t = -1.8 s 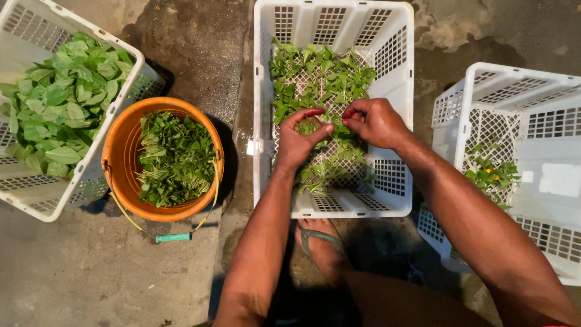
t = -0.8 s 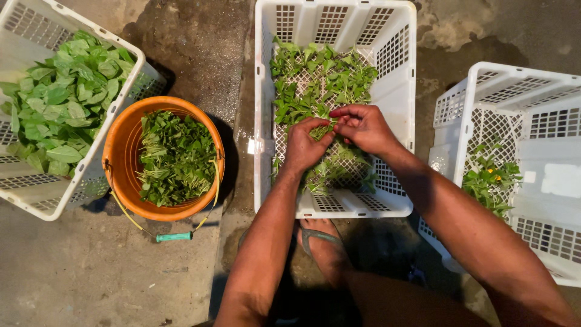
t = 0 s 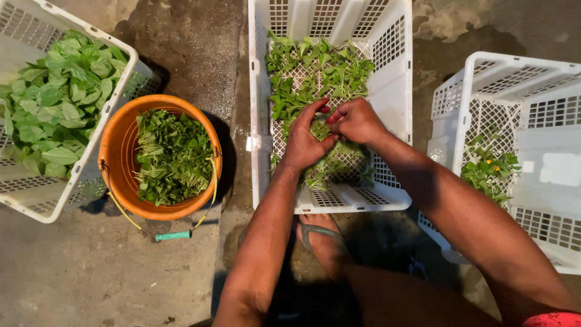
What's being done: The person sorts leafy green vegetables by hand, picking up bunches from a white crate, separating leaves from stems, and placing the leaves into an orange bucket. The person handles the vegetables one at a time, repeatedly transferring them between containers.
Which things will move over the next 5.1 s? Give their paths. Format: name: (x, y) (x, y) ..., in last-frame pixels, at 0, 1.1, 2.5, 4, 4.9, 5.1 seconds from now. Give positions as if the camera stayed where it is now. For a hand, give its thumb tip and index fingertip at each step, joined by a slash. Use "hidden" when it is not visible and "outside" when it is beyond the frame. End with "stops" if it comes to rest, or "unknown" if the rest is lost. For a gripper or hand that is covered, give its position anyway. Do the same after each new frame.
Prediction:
bunch of leafy green sprigs: (321, 133) (298, 126) (314, 129) (309, 128) (308, 131) (298, 122)
leafy green sprig: hidden (331, 154) (332, 111) (327, 115) hidden hidden
left hand: (337, 136)/(327, 96) (313, 117)/(305, 115) (327, 122)/(325, 115) (321, 118)/(320, 104) (317, 117)/(318, 108) (300, 107)/(297, 106)
right hand: (334, 127)/(331, 124) (333, 157)/(328, 152) (333, 115)/(331, 101) (329, 121)/(331, 113) (323, 126)/(322, 124) (347, 107)/(337, 98)

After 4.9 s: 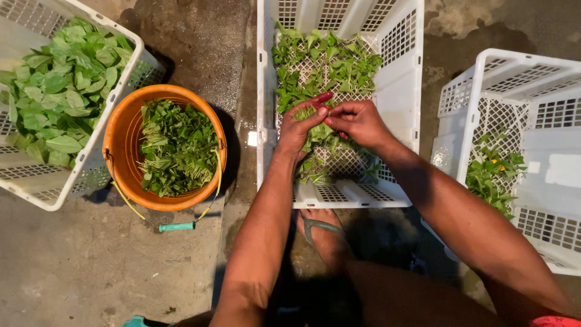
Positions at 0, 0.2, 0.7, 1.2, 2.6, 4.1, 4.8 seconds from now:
bunch of leafy green sprigs: (314, 125) (304, 116) (306, 115) (307, 116) (317, 119) (316, 123) (321, 126)
leafy green sprig: hidden hidden (349, 115) (355, 107) (352, 100) (363, 103) (348, 120)
left hand: (325, 111)/(325, 102) (307, 100)/(303, 99) (319, 107)/(308, 99) (321, 111)/(314, 96) (325, 108)/(324, 103) (325, 112)/(325, 107) (339, 123)/(336, 110)
right hand: (329, 121)/(328, 119) (354, 102)/(345, 92) (361, 129)/(354, 115) (360, 98)/(358, 94) (358, 93)/(357, 87) (369, 96)/(367, 88) (352, 112)/(347, 107)

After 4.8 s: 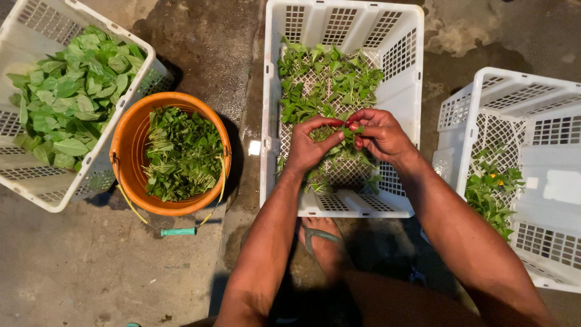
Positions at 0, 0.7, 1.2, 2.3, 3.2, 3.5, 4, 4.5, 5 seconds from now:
bunch of leafy green sprigs: (325, 138) (327, 141) (324, 135) (312, 131) (333, 138) (333, 141) (321, 134) (333, 142) (332, 139)
leafy green sprig: (351, 133) (360, 124) (341, 125) hidden hidden hidden hidden hidden hidden
left hand: (342, 136)/(341, 124) (337, 133)/(337, 130) (335, 135)/(333, 118) (315, 116)/(313, 115) (343, 145)/(343, 122) (343, 142)/(341, 126) (330, 129)/(325, 118) (340, 145)/(340, 131) (336, 140)/(335, 120)
right hand: (355, 126)/(351, 121) (360, 129)/(356, 114) (344, 129)/(345, 118) (348, 125)/(345, 108) (355, 144)/(359, 140) (345, 137)/(346, 135) (368, 163)/(371, 163) (360, 141)/(352, 138) (352, 135)/(347, 120)

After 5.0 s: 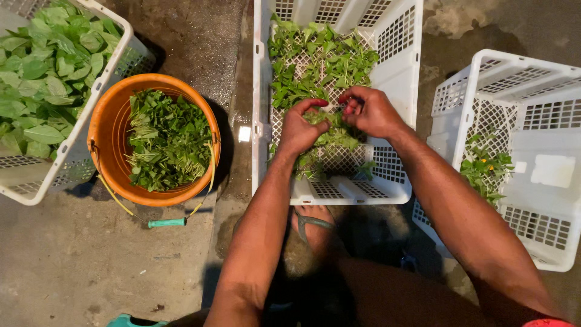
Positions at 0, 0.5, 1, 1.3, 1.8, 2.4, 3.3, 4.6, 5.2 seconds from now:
bunch of leafy green sprigs: (323, 124) (321, 125) (319, 121) (310, 120) (304, 114) (308, 115) (314, 118) (314, 122) (308, 115)
leafy green sprig: hidden hidden hidden (344, 76) (344, 74) (345, 98) (336, 104) (335, 106) (336, 109)
left hand: (327, 126)/(326, 104) (324, 128)/(323, 115) (324, 124)/(321, 111) (314, 116)/(313, 97) (306, 107)/(304, 91) (318, 109)/(314, 98) (329, 109)/(325, 103) (324, 110)/(322, 106) (322, 105)/(313, 89)
right hand: (344, 120)/(339, 104) (341, 121)/(340, 115) (347, 95)/(342, 91) (358, 89)/(346, 67) (357, 94)/(340, 76) (352, 98)/(345, 89) (340, 103)/(338, 96) (346, 97)/(341, 94) (341, 99)/(344, 95)

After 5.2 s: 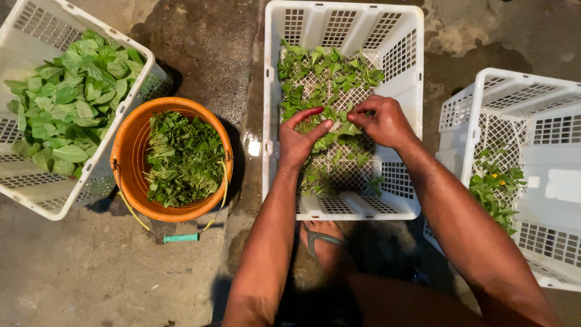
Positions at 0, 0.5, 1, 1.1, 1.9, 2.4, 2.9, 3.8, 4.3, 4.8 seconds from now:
bunch of leafy green sprigs: (318, 133) (321, 137) (310, 129) (312, 132) (327, 142) (313, 131) (319, 134) (316, 135) (314, 131) (324, 134)
leafy green sprig: hidden hidden hidden hidden hidden hidden hidden (324, 79) (338, 101) (333, 113)
left hand: (330, 124)/(322, 109) (334, 126)/(331, 122) (311, 114)/(308, 110) (314, 117)/(311, 111) (345, 136)/(344, 127) (314, 116)/(311, 113) (330, 125)/(323, 115) (323, 126)/(316, 123) (319, 126)/(315, 122) (330, 138)/(335, 122)
right hand: (349, 118)/(352, 114) (334, 129)/(338, 126) (371, 98)/(366, 96) (385, 94)/(376, 93) (373, 96)/(366, 101) (362, 122)/(352, 105) (354, 118)/(353, 114) (343, 92)/(318, 81) (344, 102)/(345, 97) (344, 117)/(343, 111)

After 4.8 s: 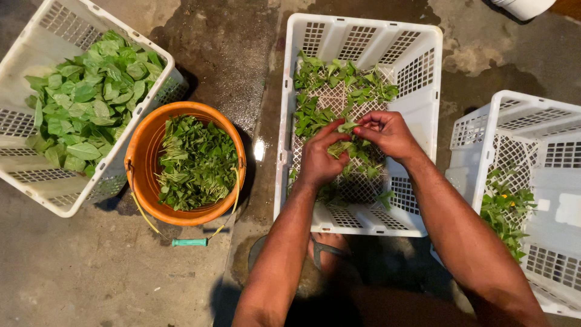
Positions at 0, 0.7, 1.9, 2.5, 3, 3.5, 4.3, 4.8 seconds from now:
bunch of leafy green sprigs: (339, 148) (335, 146) (332, 149) (328, 143) (323, 139) (336, 146) stops
left hand: (344, 152)/(350, 137) (342, 143)/(342, 127) (344, 150)/(343, 131) (334, 137)/(329, 129) (331, 132)/(324, 126) (343, 145)/(337, 125) (340, 147)/(336, 134) (340, 144)/(336, 131)
right hand: (358, 132)/(357, 126) (365, 121)/(367, 117) (349, 143)/(345, 139) (341, 94)/(341, 80) (332, 79)/(332, 73) (342, 131)/(341, 125) (347, 99)/(350, 89) (356, 99)/(360, 94)

